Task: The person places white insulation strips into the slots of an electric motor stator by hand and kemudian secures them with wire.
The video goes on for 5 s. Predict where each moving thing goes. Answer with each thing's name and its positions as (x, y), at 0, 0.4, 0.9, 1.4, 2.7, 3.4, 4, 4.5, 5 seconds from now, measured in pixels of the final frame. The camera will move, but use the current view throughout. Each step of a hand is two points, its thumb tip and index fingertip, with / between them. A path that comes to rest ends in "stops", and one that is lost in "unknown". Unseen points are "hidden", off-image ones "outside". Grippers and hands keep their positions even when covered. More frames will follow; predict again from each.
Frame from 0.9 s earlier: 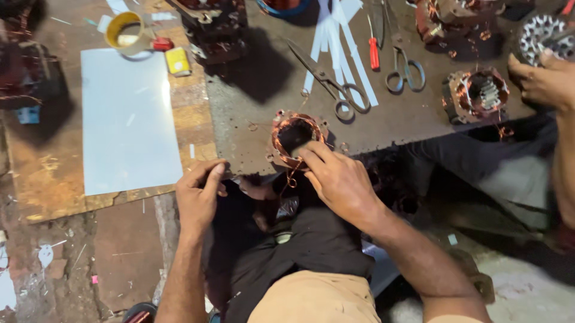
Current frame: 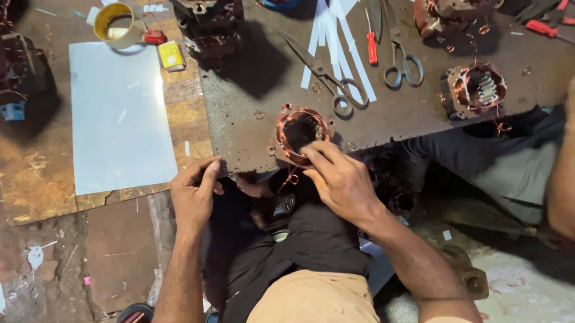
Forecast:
small copper-wound motor stator: (302, 136) (338, 76) (293, 106) (294, 98) (303, 78) stops
left hand: (216, 164)/(219, 159) (214, 159)/(216, 155) (213, 158)/(216, 155) (214, 158)/(214, 153) (252, 117)/(250, 116) stops
right hand: (307, 172)/(305, 147) (335, 122)/(341, 96) (306, 139)/(301, 115) (304, 129)/(300, 104) (304, 126)/(304, 97) (311, 122)/(311, 97) (316, 120)/(310, 93) (321, 109)/(323, 83) (319, 110)/(318, 80)

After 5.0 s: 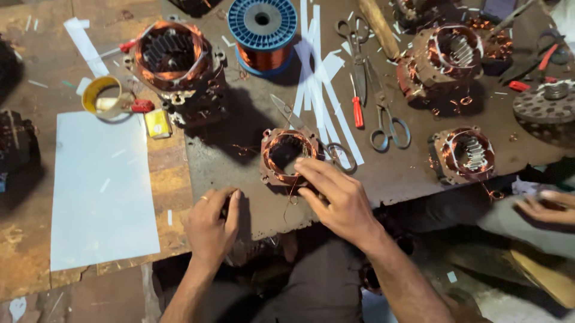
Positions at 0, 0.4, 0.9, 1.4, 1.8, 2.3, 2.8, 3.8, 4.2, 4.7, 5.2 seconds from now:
small copper-wound motor stator: (290, 157) (290, 157) (290, 157) (290, 157) (290, 157) (290, 157) (290, 157) (285, 160) (309, 136) (309, 129) (310, 124)
right hand: (303, 188)/(299, 161) (300, 190)/(301, 162) (301, 188)/(307, 160) (298, 189)/(303, 165) (300, 187)/(307, 168) (298, 171)/(304, 146) (238, 149)/(256, 95) (299, 193)/(293, 170) (318, 168)/(314, 145) (316, 158)/(313, 135) (314, 154)/(313, 130)

